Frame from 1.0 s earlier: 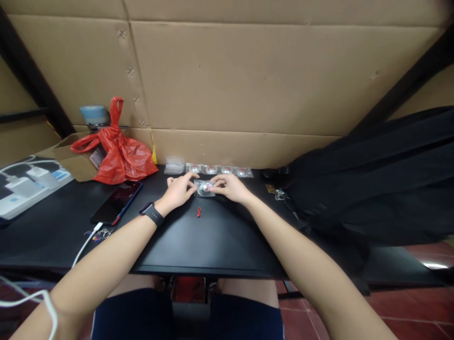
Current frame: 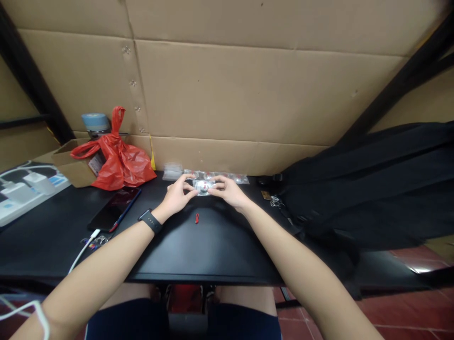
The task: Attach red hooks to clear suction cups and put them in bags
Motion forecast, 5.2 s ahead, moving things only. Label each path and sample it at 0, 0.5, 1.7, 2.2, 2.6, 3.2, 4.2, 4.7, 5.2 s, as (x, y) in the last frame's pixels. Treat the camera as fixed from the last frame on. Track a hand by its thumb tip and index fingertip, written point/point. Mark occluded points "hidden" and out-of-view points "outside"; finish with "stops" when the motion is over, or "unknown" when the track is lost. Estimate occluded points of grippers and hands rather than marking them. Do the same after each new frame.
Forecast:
small red hook: (197, 218) (197, 218) (197, 218) (197, 218) (197, 218) (199, 200) (195, 187) (197, 186) (205, 192)
clear suction cup: hidden hidden (225, 192) (227, 191) (226, 186) (214, 189) (199, 187) (200, 186) (202, 196)
left hand: (197, 193)/(196, 179) (195, 188)/(193, 178) (176, 189)/(182, 193) (181, 190)/(180, 194) (191, 201)/(190, 201) (198, 201)/(196, 204) (194, 189)/(196, 192) (197, 189)/(197, 191) (185, 180)/(191, 182)
right hand: (207, 191)/(208, 182) (206, 191)/(208, 183) (223, 196)/(222, 189) (225, 194)/(226, 187) (223, 193)/(224, 186) (211, 197)/(210, 186) (196, 196)/(199, 183) (199, 190)/(201, 190) (205, 190)/(206, 197)

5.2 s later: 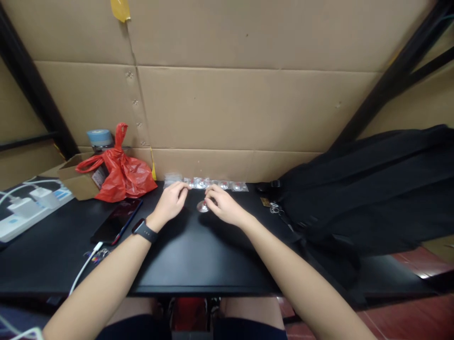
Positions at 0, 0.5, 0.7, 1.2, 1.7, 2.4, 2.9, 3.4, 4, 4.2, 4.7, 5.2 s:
small red hook: (205, 201) (211, 221) (211, 221) (211, 221) (211, 221) (211, 221) (211, 221) (211, 221) (211, 221) (211, 221) (211, 219) (204, 198)
clear suction cup: (203, 206) (210, 224) (210, 224) (210, 224) (210, 224) (210, 224) (210, 224) (210, 224) (210, 224) (210, 224) (209, 224) (202, 201)
small red hook: hidden hidden hidden (181, 205) (195, 197) (195, 194) (191, 193) (194, 193) (194, 196) (197, 193) (195, 207) (193, 197)
clear suction cup: hidden (222, 200) (226, 199) (226, 198) (201, 195) (198, 195) (195, 195) (196, 192) (199, 194) (201, 191) (198, 209) (196, 196)
left hand: (186, 190)/(192, 192) (180, 202)/(182, 203) (178, 203)/(179, 206) (179, 201)/(179, 205) (197, 198)/(198, 199) (197, 198)/(201, 196) (197, 196)/(200, 192) (196, 195)/(198, 195) (198, 196)/(198, 196) (200, 197)/(203, 192) (196, 206)/(199, 208) (196, 198)/(196, 200)
right hand: (205, 200)/(207, 206) (216, 204)/(216, 201) (225, 203)/(222, 198) (225, 200)/(225, 194) (203, 202)/(204, 191) (198, 204)/(201, 194) (197, 203)/(203, 194) (198, 201)/(204, 194) (202, 197)/(202, 200) (203, 198)/(204, 201) (210, 224)/(210, 220) (205, 195)/(207, 200)

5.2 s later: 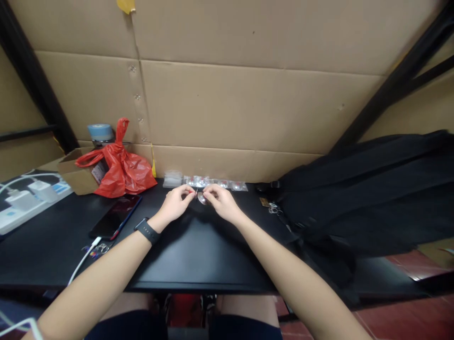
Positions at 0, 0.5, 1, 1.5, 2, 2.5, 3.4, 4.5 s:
clear suction cup: (201, 198) (202, 197) (204, 195) (208, 193) (221, 187) (219, 201) (211, 205) (202, 198)
small red hook: (193, 195) (197, 197) (199, 200) (203, 197) hidden hidden hidden hidden
clear suction cup: (196, 194) (200, 197) (203, 195) (206, 193) (220, 187) (217, 201) (209, 205) (201, 198)
small clear plastic bag: hidden hidden hidden (172, 172) (207, 199) (203, 199) stops
left hand: (195, 195)/(196, 197) (199, 197)/(200, 199) (182, 194)/(182, 193) (170, 185)/(175, 178) (202, 206)/(202, 209) (207, 216)/(209, 211) (207, 224)/(214, 217) (196, 203)/(195, 205)
right hand: (205, 193)/(206, 198) (201, 192)/(202, 191) (201, 204)/(201, 192) (206, 199)/(205, 190) (217, 192)/(212, 183) (218, 209)/(212, 200) (215, 212)/(209, 205) (212, 205)/(206, 205)

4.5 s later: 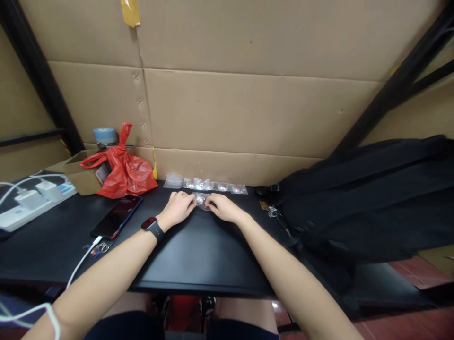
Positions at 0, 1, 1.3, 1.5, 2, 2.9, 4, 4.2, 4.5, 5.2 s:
clear suction cup: (201, 200) (199, 201) (198, 202) (198, 202) (224, 184) hidden hidden hidden hidden hidden
clear suction cup: (200, 200) (198, 201) (197, 202) (198, 202) (223, 184) hidden hidden hidden hidden hidden
small clear plastic bag: (200, 201) (198, 200) (198, 203) (198, 203) (223, 184) hidden hidden hidden hidden hidden
small red hook: hidden hidden hidden hidden hidden (177, 205) (186, 197) (188, 198) (191, 192) (190, 190)
clear suction cup: hidden hidden hidden hidden (227, 203) (226, 200) (216, 195) (206, 196) (196, 193) (192, 192)
left hand: (195, 205)/(194, 207) (195, 206)/(194, 201) (190, 200)/(190, 203) (191, 201)/(190, 203) (179, 193)/(181, 193) (179, 204)/(178, 206) (188, 198)/(187, 195) (189, 198)/(189, 198) (192, 192)/(192, 196) (192, 192)/(194, 194)
right hand: (211, 208)/(205, 208) (205, 204)/(203, 202) (204, 202)/(205, 206) (203, 207)/(204, 207) (225, 189)/(226, 192) (225, 208)/(224, 198) (215, 203)/(213, 194) (205, 205)/(202, 192) (196, 203)/(197, 188) (192, 203)/(194, 190)

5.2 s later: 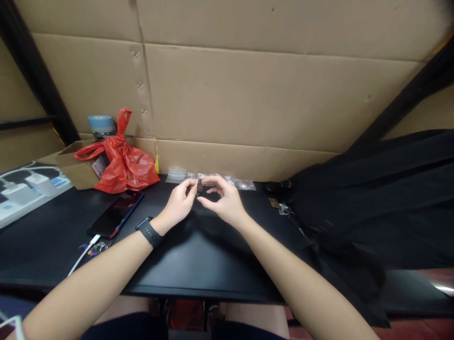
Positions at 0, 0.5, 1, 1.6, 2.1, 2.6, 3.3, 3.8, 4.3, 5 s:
small red hook: (196, 185) (197, 184) (197, 186) (199, 192) (208, 202) (205, 203) (205, 203) (205, 203) (205, 203) hidden
clear suction cup: (199, 187) (201, 185) (202, 187) (204, 189) (205, 206) stops
small red hook: hidden hidden hidden hidden hidden (187, 201) (195, 189) (196, 189) (199, 190) (200, 194)
clear suction cup: hidden hidden hidden hidden hidden (233, 198) (218, 188) (201, 189) (201, 191) (203, 193)
left hand: (198, 186)/(200, 189) (199, 186)/(200, 187) (200, 186)/(201, 186) (208, 198)/(205, 185) (188, 194)/(192, 195) (187, 202)/(187, 204) (196, 190)/(196, 191) (202, 192)/(196, 188) (199, 192)/(193, 189) (200, 194)/(198, 194)
right hand: (199, 199)/(201, 184) (198, 198)/(205, 181) (202, 190)/(204, 189) (205, 189)/(207, 195) (210, 197)/(210, 203) (233, 203)/(231, 198) (215, 196)/(212, 184) (201, 201)/(202, 185) (199, 198)/(205, 193) (203, 191)/(204, 197)

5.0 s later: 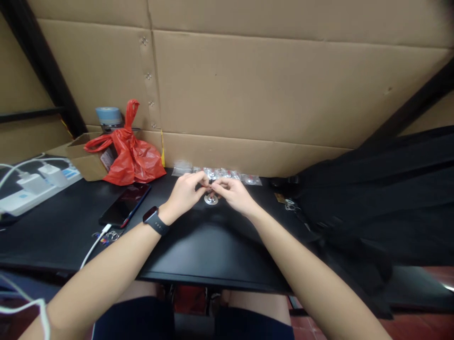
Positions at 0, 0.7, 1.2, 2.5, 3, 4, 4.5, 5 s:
clear suction cup: (211, 199) (211, 199) (212, 199) (210, 186) (214, 187) (232, 179) (230, 188) (227, 192)
clear suction cup: (211, 186) (215, 185) (208, 193) (209, 186) (213, 187) (231, 179) (229, 188) (226, 192)
small clear plastic bag: hidden hidden hidden hidden hidden (207, 183) (216, 190) (213, 190)
left hand: (207, 187)/(206, 187) (214, 194)/(215, 187) (206, 192)/(207, 192) (203, 187)/(201, 189) (188, 183)/(185, 178) (201, 188)/(204, 187) (216, 207)/(220, 203) (218, 215)/(220, 206)
right hand: (211, 184)/(211, 191) (215, 188)/(215, 191) (213, 190)/(212, 188) (207, 194)/(209, 185) (211, 195)/(212, 187) (223, 185)/(225, 179) (226, 200)/(225, 191) (222, 205)/(220, 192)

